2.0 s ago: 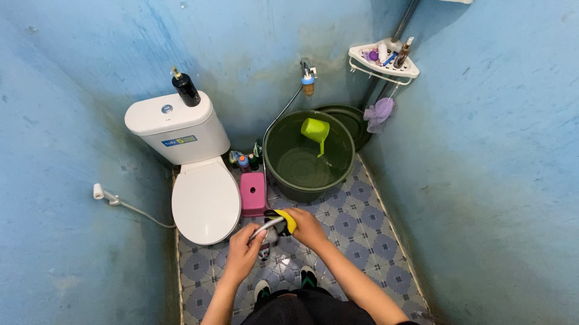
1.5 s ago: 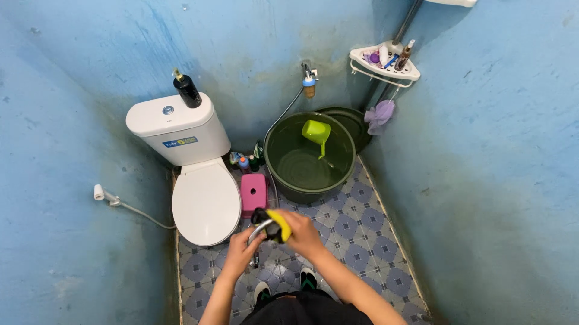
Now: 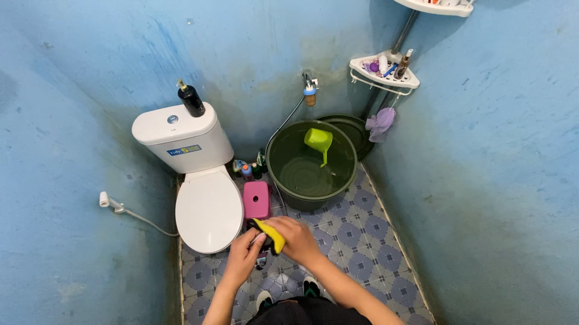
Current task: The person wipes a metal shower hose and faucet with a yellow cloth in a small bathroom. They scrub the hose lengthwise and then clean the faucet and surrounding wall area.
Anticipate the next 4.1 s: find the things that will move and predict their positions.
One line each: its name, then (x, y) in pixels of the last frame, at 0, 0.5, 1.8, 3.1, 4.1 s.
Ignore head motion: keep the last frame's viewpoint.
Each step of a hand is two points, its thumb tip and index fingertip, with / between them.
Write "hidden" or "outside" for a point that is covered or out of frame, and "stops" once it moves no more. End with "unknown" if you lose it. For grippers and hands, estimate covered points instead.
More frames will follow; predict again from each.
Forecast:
yellow and black cloth: (270, 236) (272, 236) (282, 225) (268, 239) (272, 232)
right hand: (274, 238)/(266, 220) (272, 239)/(268, 222) (287, 229)/(282, 213) (274, 241)/(265, 224) (278, 234)/(274, 212)

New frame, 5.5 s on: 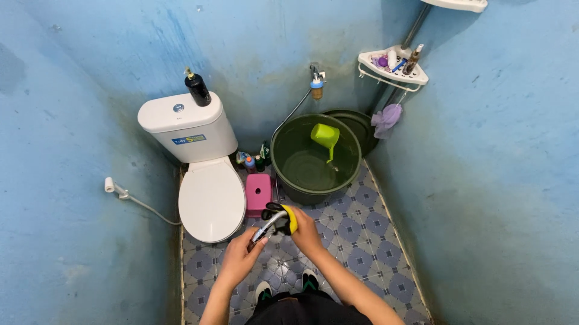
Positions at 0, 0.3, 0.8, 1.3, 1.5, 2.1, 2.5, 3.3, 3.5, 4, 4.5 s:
yellow and black cloth: (284, 218) (272, 231) (274, 230) (297, 204) (256, 235) (280, 207) (290, 211) (324, 200) (341, 187) (352, 205) (324, 163)
chrome shower head: (254, 242) (226, 244) (242, 195) (230, 190) (260, 189) (275, 209) (296, 195) (328, 174) (339, 174) (339, 171) (345, 138)
metal shower hose: (274, 218) (281, 200) (275, 193) (274, 209) (282, 126) (284, 123) (287, 119) (289, 124) (289, 125) (286, 129) (283, 120)
left hand: (266, 241)/(262, 237) (260, 239)/(258, 230) (245, 219)/(257, 214) (237, 218)/(249, 222) (257, 233)/(256, 221) (263, 232)/(266, 247) (278, 234)/(278, 246) (312, 204)/(313, 219) (319, 203)/(319, 218) (318, 205)/(310, 207) (309, 161)/(310, 154)
right hand: (285, 224)/(285, 205) (275, 230)/(265, 218) (279, 219)/(276, 223) (300, 207)/(303, 199) (263, 232)/(255, 213) (274, 218)/(270, 195) (280, 223)/(282, 210) (327, 175)/(321, 180) (349, 158)/(339, 158) (332, 193)/(327, 170) (313, 145)/(314, 140)

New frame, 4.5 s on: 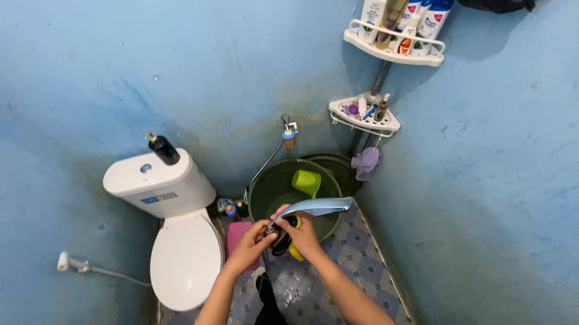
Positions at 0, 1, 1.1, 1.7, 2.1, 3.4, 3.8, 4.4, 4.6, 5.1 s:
yellow and black cloth: (289, 240) (269, 89) (272, 72) outside outside outside outside outside outside outside
chrome shower head: (312, 208) (276, 34) (278, 11) outside outside outside hidden hidden hidden hidden
metal shower hose: (256, 176) (259, 167) (260, 156) (271, 16) outside outside outside outside outside (267, 18)
left hand: (275, 236)/(276, 227) (257, 116)/(259, 109) (261, 102)/(264, 97) outside outside outside outside outside outside outside/(273, 5)
right hand: (276, 220)/(278, 214) (258, 64)/(263, 72) (261, 45)/(265, 55) outside outside outside outside unknown

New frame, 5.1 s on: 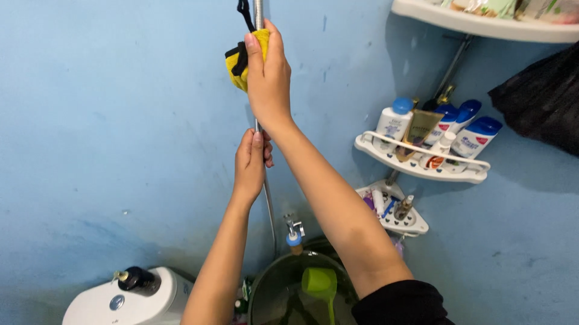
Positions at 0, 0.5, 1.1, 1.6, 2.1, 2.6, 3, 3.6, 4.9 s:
yellow and black cloth: (244, 60) (256, 140) (253, 71) (248, 163) (247, 201) (246, 145) (252, 205) (248, 234) (248, 252)
metal shower hose: (262, 158) (270, 109) (265, 155) (261, 125) (260, 151) (257, 203) (263, 163) (260, 186) (260, 194)
left hand: (257, 132)/(270, 142) (264, 173)/(274, 167) (263, 174)/(272, 186) (257, 204)/(267, 212) (258, 234)/(265, 241) (254, 240)/(262, 247) (260, 248)/(265, 257) (254, 266)/(260, 272) (251, 268)/(254, 274)
right hand: (251, 38)/(262, 20) (262, 128)/(274, 108) (262, 54)/(277, 36) (254, 153)/(270, 125) (253, 189)/(268, 160) (250, 125)/(270, 96) (245, 194)/(266, 168) (242, 226)/(260, 202) (241, 244)/(257, 222)

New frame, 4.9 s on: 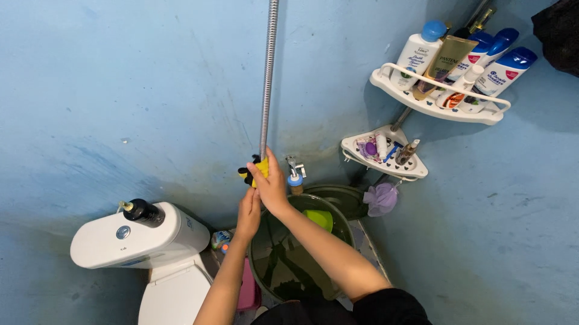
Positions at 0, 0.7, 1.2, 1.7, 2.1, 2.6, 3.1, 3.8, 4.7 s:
yellow and black cloth: (255, 172) (260, 58) (256, 167) (265, 53) (266, 50) (262, 132) (256, 172) (263, 59) (257, 175)
metal shower hose: (265, 122) (264, 132) (268, 92) (263, 132) (264, 134) (272, 95) (266, 106) (264, 133) (267, 104)
right hand: (249, 163)/(264, 145) (261, 41)/(268, 24) (254, 160)/(258, 150) (265, 39)/(274, 33) (267, 31)/(278, 16) (262, 121)/(269, 106) (255, 166)/(264, 149) (263, 46)/(283, 16) (257, 168)/(266, 151)

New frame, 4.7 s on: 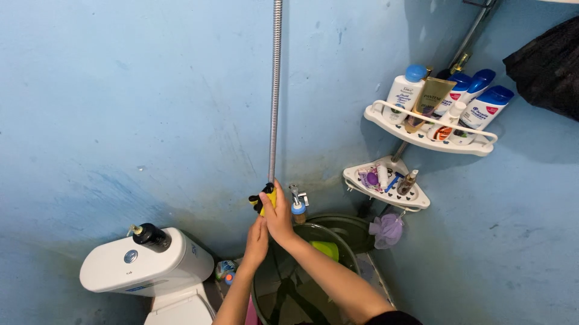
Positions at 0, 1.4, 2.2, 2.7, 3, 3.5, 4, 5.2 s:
yellow and black cloth: (262, 200) (246, 226) (240, 273) (238, 307) outside outside outside outside
metal shower hose: (273, 135) (268, 174) (273, 188) (264, 212) (265, 228) (265, 264) (278, 315) outside
left hand: (266, 219)/(268, 223) (252, 262)/(251, 262) (249, 296)/(247, 291) (247, 323)/(246, 315) outside outside outside outside
right hand: (263, 193)/(272, 177) (244, 221)/(253, 202) (235, 271)/(244, 253) (235, 302)/(243, 281) outside/(246, 308) outside outside outside

